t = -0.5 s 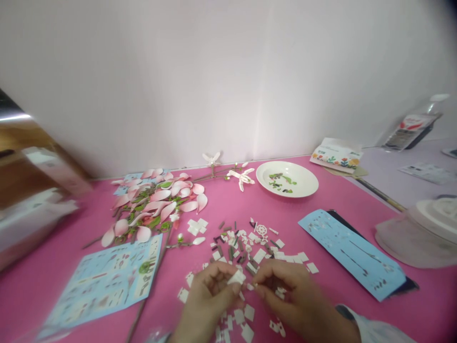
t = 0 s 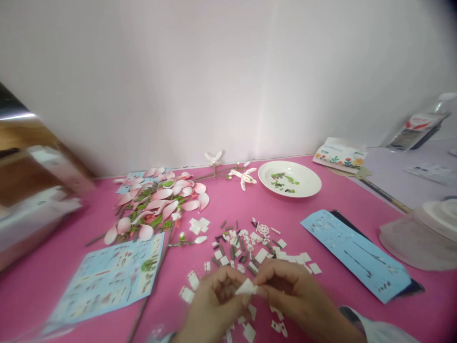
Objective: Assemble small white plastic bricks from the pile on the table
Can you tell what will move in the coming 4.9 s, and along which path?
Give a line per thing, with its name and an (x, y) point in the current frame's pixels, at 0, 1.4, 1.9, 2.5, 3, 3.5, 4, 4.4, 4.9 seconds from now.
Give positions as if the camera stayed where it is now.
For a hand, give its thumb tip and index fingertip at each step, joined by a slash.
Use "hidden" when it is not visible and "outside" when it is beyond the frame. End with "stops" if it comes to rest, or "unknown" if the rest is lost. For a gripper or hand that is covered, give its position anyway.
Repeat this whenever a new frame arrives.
white brick petal assembly: (245, 288) (225, 271) (220, 265) (218, 265) (228, 271) (239, 287) (238, 286) (237, 289) (227, 285)
left hand: (259, 294)/(249, 291) (237, 269)/(232, 279) (231, 263)/(228, 275) (231, 262)/(224, 271) (242, 273)/(234, 277) (251, 289)/(248, 293) (249, 286)/(244, 294) (250, 288)/(244, 297) (243, 277)/(238, 290)

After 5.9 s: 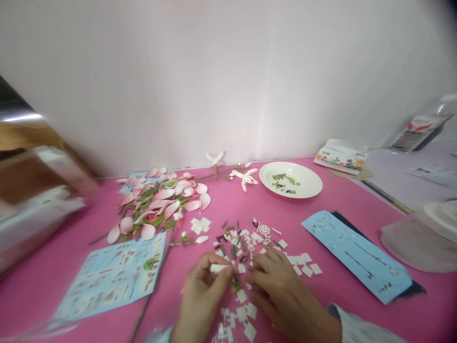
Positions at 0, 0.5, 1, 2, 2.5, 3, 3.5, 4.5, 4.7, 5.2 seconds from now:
white brick petal assembly: (219, 269) (230, 269) (235, 275) (242, 292) (243, 294) (241, 299) (238, 289) (226, 272) (224, 269) (220, 266)
left hand: (232, 264)/(229, 269) (241, 275)/(238, 282) (244, 277)/(245, 292) (246, 297)/(252, 309) (253, 292)/(250, 317) (250, 295)/(241, 320) (238, 285)/(235, 314) unknown
right hand: (253, 281)/(252, 294) (259, 278)/(257, 289) (259, 260)/(257, 278) (249, 287)/(250, 289) (249, 286)/(254, 296) (248, 288)/(250, 301) (253, 276)/(255, 291) (258, 275)/(249, 286) (258, 277)/(254, 288) (255, 266)/(258, 286)

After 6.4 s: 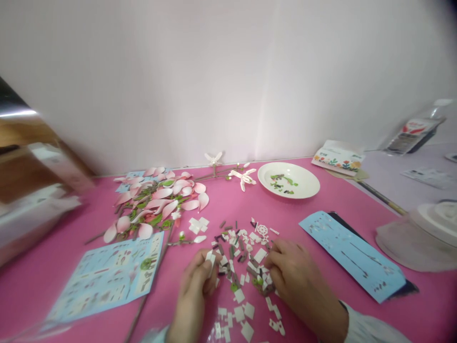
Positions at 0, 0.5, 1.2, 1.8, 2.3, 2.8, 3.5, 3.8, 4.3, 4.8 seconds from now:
white brick petal assembly: (211, 259) (211, 259) (215, 259) (234, 275) (240, 284) (240, 287) (240, 290) (239, 291) stops
left hand: (213, 256)/(215, 268) (213, 256)/(213, 271) (217, 257)/(216, 272) (239, 278)/(242, 285) (244, 288)/(245, 300) (251, 287)/(244, 304) (251, 291)/(243, 310) (251, 291)/(242, 311) (247, 295)/(239, 314) (249, 293)/(243, 311)
right hand: (275, 261)/(270, 276) (268, 261)/(268, 275) (264, 268)/(267, 280) (253, 277)/(252, 280) (248, 284)/(254, 286) (248, 287)/(256, 289) (250, 287)/(258, 297) (249, 288)/(257, 297) (247, 292)/(255, 300) (247, 287)/(258, 298)

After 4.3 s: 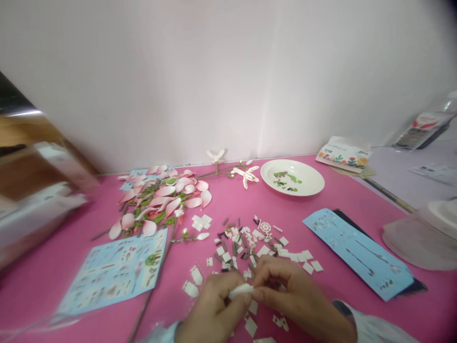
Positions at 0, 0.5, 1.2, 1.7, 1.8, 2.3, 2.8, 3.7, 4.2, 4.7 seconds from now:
white brick petal assembly: (241, 291) (242, 290) (250, 300) (248, 294) (248, 292) (247, 290) (247, 273) (263, 296) hidden hidden
left hand: (250, 291)/(242, 310) (252, 290)/(247, 307) (250, 296)/(240, 317) (250, 291)/(236, 313) (250, 289)/(235, 312) (243, 276)/(227, 302) (202, 250)/(212, 283) (187, 247)/(202, 269) (188, 253)/(205, 274) (268, 333)/(257, 321)
right hand: (251, 289)/(258, 296) (251, 284)/(262, 295) (253, 295)/(268, 310) (254, 287)/(268, 308) (253, 284)/(266, 306) (252, 288)/(247, 283) (257, 277)/(257, 282) (283, 294)/(276, 297) (271, 340)/(273, 340) unknown

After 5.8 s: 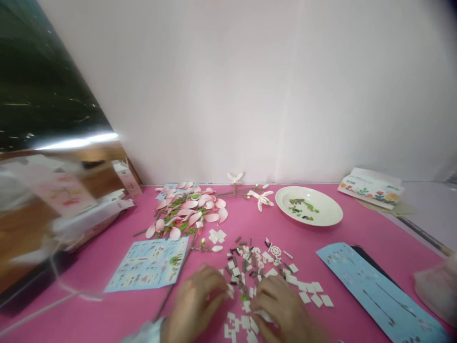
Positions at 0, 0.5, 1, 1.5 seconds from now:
left hand: (226, 291)/(228, 298) (213, 311)/(217, 318) unknown
right hand: (260, 309)/(255, 318) (257, 316)/(259, 337) (252, 320)/(250, 340) (253, 320)/(251, 338)

